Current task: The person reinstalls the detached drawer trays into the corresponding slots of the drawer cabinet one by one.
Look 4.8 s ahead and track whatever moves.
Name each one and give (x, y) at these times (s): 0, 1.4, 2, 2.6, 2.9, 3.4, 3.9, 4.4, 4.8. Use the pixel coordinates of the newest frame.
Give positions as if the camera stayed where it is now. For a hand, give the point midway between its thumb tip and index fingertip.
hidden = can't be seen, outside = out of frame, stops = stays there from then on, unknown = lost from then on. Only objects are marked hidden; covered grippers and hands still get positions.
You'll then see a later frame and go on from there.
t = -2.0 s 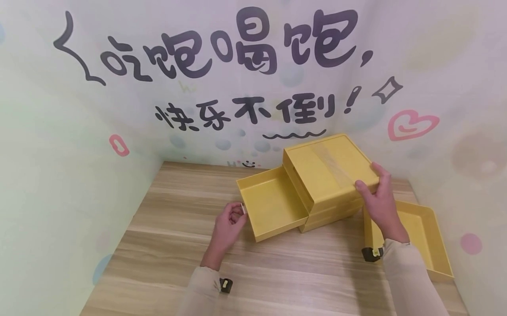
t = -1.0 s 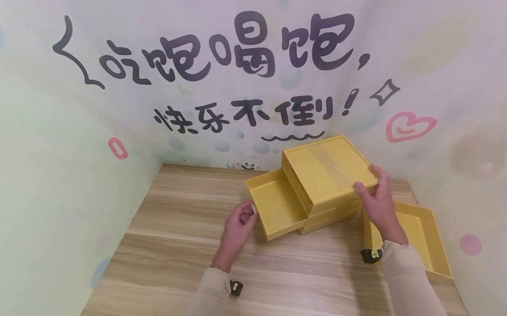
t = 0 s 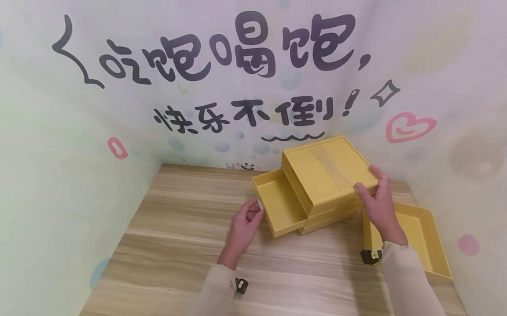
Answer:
yellow drawer tray with white handle: (281, 202) (287, 200) (288, 200) (290, 199) (292, 199) stops
left hand: (261, 205) (271, 201) (273, 201) (279, 198) (282, 198) (284, 197) (288, 195) stops

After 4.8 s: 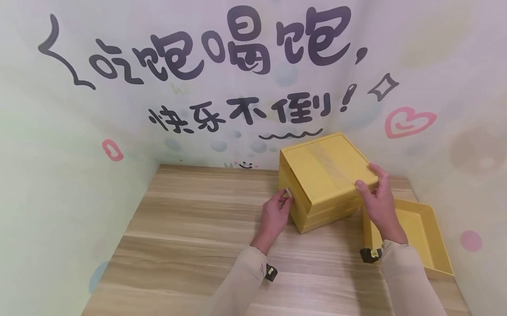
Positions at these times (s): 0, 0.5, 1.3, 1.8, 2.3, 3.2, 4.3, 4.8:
yellow drawer cabinet: (326, 180) (326, 179) (325, 180) (321, 182) (314, 184) (301, 187) (295, 187) (295, 187)
yellow drawer tray with white handle: (293, 199) (294, 200) (274, 222) stops
left hand: (288, 193) (288, 193) (275, 193) (265, 191) (258, 173) (259, 154) (261, 162) (262, 162)
right hand: (363, 173) (364, 172) (369, 171) (366, 173) (359, 171) (342, 167) (343, 165) (371, 188)

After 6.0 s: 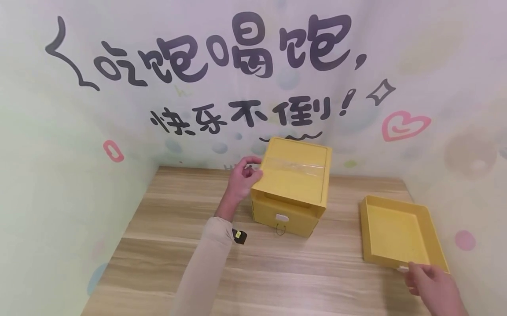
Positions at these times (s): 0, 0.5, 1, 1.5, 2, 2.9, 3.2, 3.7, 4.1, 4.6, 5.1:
yellow drawer cabinet: (291, 183) (289, 184) (288, 182) (286, 179) (282, 179) (278, 177) stops
yellow drawer tray with white handle: (402, 234) (404, 236) (403, 236) (403, 236) (403, 237) (400, 237) (395, 236) (384, 230) (381, 227) (382, 222) (380, 220)
left hand: (260, 167) (259, 170) (257, 173) (255, 175) (253, 178) (245, 171) (232, 155) (237, 147) (239, 148) (239, 149) (235, 151)
right hand: (408, 264) (401, 272) (401, 269) (402, 268) (400, 269) (401, 268) (400, 268) (393, 264) (392, 263) (395, 257) (395, 257)

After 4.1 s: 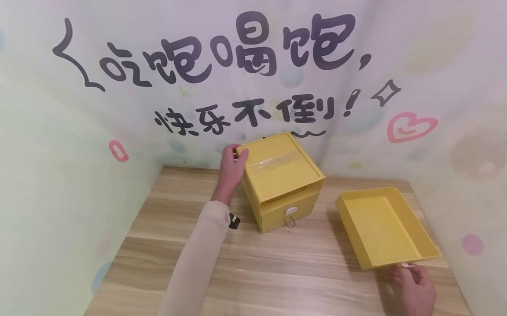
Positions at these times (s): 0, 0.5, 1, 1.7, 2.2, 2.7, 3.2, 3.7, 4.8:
yellow drawer cabinet: (281, 177) (281, 178) (279, 179) (274, 179) (272, 179) stops
yellow drawer tray with white handle: (386, 228) (387, 222) (384, 221) (376, 216) (368, 213) (358, 209) (350, 209) (345, 209) (334, 207)
left hand: (242, 148) (242, 149) (238, 152) (232, 160) (230, 164) (230, 169) stops
right hand: (398, 265) (401, 259) (401, 259) (398, 250) (392, 246) (383, 239) (377, 237) (373, 237) (362, 231)

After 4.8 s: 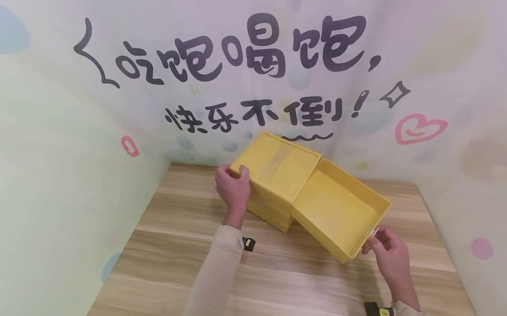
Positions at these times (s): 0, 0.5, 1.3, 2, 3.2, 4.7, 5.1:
yellow drawer tray with white handle: (339, 209) (336, 205) (333, 202) (330, 200) (322, 195) (317, 191) (316, 191)
right hand: (367, 234) (365, 227) (363, 220) (359, 215) (344, 207) (330, 198) (327, 197)

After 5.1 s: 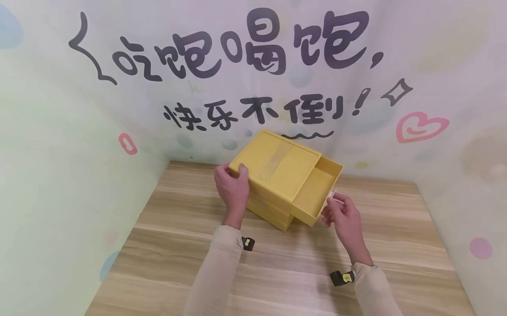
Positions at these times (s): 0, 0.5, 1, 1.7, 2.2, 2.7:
right hand: (327, 196) (322, 194) (318, 192) (313, 188) (311, 188) (308, 186)

